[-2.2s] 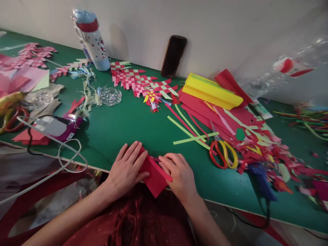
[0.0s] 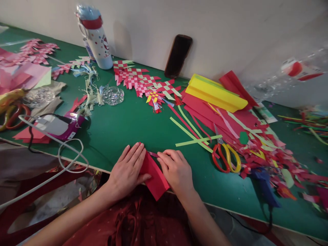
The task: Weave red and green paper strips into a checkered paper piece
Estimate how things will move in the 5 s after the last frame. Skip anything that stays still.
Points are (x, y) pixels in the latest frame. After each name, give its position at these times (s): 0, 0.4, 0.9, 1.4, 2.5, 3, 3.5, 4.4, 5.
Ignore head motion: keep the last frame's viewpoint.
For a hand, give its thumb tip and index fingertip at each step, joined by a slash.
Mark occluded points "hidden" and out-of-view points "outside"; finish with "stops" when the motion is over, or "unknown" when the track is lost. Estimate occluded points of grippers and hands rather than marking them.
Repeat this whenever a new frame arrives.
folded red paper sheet: (154, 176) (154, 175) (154, 175) (153, 174) (152, 173) (153, 173) (152, 171) (173, 168) (233, 125)
slim craft knife: (155, 155) (153, 154) (153, 151) (151, 149) (159, 142) (173, 146) stops
red paper strip: hidden hidden hidden hidden hidden hidden hidden (162, 168) (201, 139)
left hand: (151, 174)/(146, 150) (152, 174)/(144, 145) (152, 175)/(144, 146) (152, 175)/(144, 147) (152, 175)/(144, 146) (151, 170)/(145, 144) (150, 166)/(146, 142) (154, 139)/(157, 143) (190, 130)/(187, 121)
right hand: (161, 158)/(158, 153) (159, 155)/(156, 152) (158, 152)/(155, 149) (155, 151)/(153, 147) (164, 144)/(162, 141) (164, 166)/(162, 157) (158, 167)/(155, 162) (181, 160)/(173, 152) (245, 120)/(243, 115)

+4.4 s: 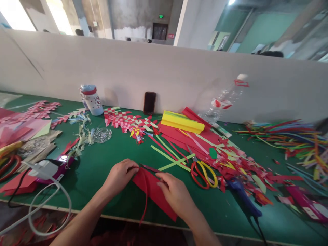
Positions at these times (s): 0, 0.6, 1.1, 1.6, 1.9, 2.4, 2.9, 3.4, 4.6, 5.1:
folded red paper sheet: (154, 191) (197, 144) (200, 144) stops
slim craft knife: (151, 169) (151, 169) (151, 169) (151, 169) (153, 171) (183, 139) (187, 141) stops
light green paper strip: (176, 163) (176, 163) (176, 163) (176, 163) (176, 163) (176, 163) (165, 142) (167, 136) (175, 134) (172, 131)
light green paper strip: (170, 159) (170, 159) (170, 159) (174, 157) (169, 128) (138, 139) (148, 145) hidden (161, 140) (161, 140)
light green paper strip: (169, 150) (169, 150) (169, 150) (169, 153) (156, 141) (135, 136) (143, 146) hidden hidden (140, 136)
red paper strip: (146, 195) (190, 160) (194, 163) (189, 161) (177, 131) (140, 144) (137, 158) hidden (139, 153) (139, 153)
red paper strip: (163, 147) (163, 147) (164, 140) (164, 132) (165, 128) (140, 134) (146, 141) hidden (157, 145) (157, 145)
red paper strip: hidden hidden hidden hidden hidden (135, 143) (147, 134) hidden (154, 135) (154, 135)
left hand: (136, 167)/(139, 170) (166, 153)/(163, 147) (175, 161)/(179, 151) (173, 155)/(172, 150) (166, 136)/(164, 133) (141, 137)/(144, 137) (148, 138)/(150, 137) unknown
right hand: (161, 182)/(154, 176) (203, 139)/(201, 135) (197, 156)/(194, 149) (174, 178)/(171, 171) (165, 175)/(164, 172) (190, 145)/(189, 144) (170, 145)/(172, 143) (168, 142)/(167, 143) (172, 145)/(170, 140) (165, 138)/(167, 133)

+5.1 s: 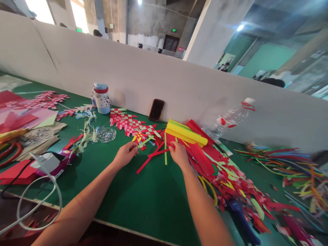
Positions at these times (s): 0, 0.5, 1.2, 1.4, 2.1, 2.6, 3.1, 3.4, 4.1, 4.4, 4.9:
light green paper strip: (177, 141) (175, 140) (179, 154) (179, 154) (173, 147) (188, 139) (157, 173) (153, 163) (155, 159) stops
light green paper strip: (166, 148) (166, 148) (166, 148) (166, 148) (166, 148) (179, 142) (172, 143) stops
light green paper strip: (146, 141) (149, 145) (159, 149) stops
red paper strip: (159, 152) (159, 152) (164, 157) (164, 157) (160, 157) (162, 152) stops
left hand: (139, 151)/(138, 146) (141, 156)/(143, 151) (149, 176)/(156, 168) (149, 177)/(156, 170) (148, 163)/(152, 165) (147, 157)/(151, 153) (149, 159)/(155, 159) (147, 155)/(150, 155) (157, 163)/(160, 163) (157, 167)/(162, 164) (160, 170)/(162, 165)
right hand: (168, 146)/(170, 142) (167, 146)/(170, 144) (179, 147)/(181, 145) unknown

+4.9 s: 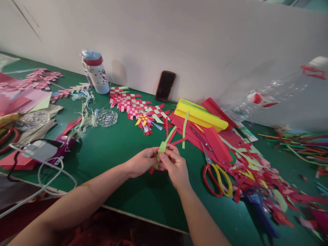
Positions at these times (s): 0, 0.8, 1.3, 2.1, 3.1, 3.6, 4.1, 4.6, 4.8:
light green paper strip: (162, 150) (173, 150) (172, 149) (172, 149) (169, 154) (165, 155) (165, 155) (165, 155) (167, 153)
left hand: (168, 161)/(171, 154) (167, 166)/(170, 158) (168, 161)/(168, 161) (169, 161)/(167, 163) (166, 166)/(163, 168) (167, 159)/(162, 166) (164, 159)/(160, 166) (164, 159)/(161, 165) (165, 158)/(161, 163)
right hand: (162, 153)/(160, 151) (170, 150)/(171, 155) (166, 152)/(167, 156) (166, 152)/(167, 157) (170, 150)/(172, 155) (168, 151)/(169, 156) (168, 150)/(168, 154) (170, 150)/(170, 154) (174, 148)/(172, 152)

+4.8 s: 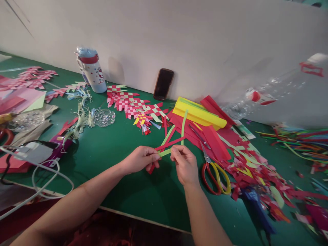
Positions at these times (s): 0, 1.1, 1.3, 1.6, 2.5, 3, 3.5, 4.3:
light green paper strip: (166, 152) (170, 151) (169, 151) (169, 151) (167, 151) (165, 148) (139, 138) (138, 138)
red paper strip: (170, 143) (170, 143) (170, 143) (170, 143) (170, 143) (170, 143) (168, 145) (160, 145)
left hand: (164, 158)/(159, 163) (165, 161)/(162, 157) (164, 157)/(160, 158) (163, 155)/(160, 158) (161, 154)/(158, 161) (154, 150)/(154, 157) (134, 138)/(135, 136) (149, 145)/(154, 142)
right hand: (172, 148)/(171, 151) (172, 148)/(171, 149) (171, 148)/(171, 148) (171, 148)/(170, 148) (172, 147)/(171, 150) (177, 145)/(173, 145) (170, 147)/(166, 140) (170, 149)/(170, 151)

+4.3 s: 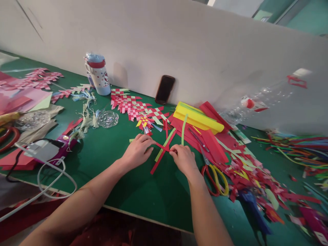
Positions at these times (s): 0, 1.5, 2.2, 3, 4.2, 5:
red paper strip: (162, 147) (163, 151) (163, 153) (170, 149) (168, 151) (167, 151)
left hand: (152, 147)/(156, 144) (164, 158)/(170, 150) (165, 159)/(161, 140) (167, 154)/(163, 157) (167, 157)/(166, 159) (166, 160)/(164, 160)
right hand: (171, 151)/(172, 153) (163, 151)/(161, 150) (161, 154)/(161, 151) (169, 148)/(168, 150) (166, 151)/(166, 154) (162, 153)/(164, 154)

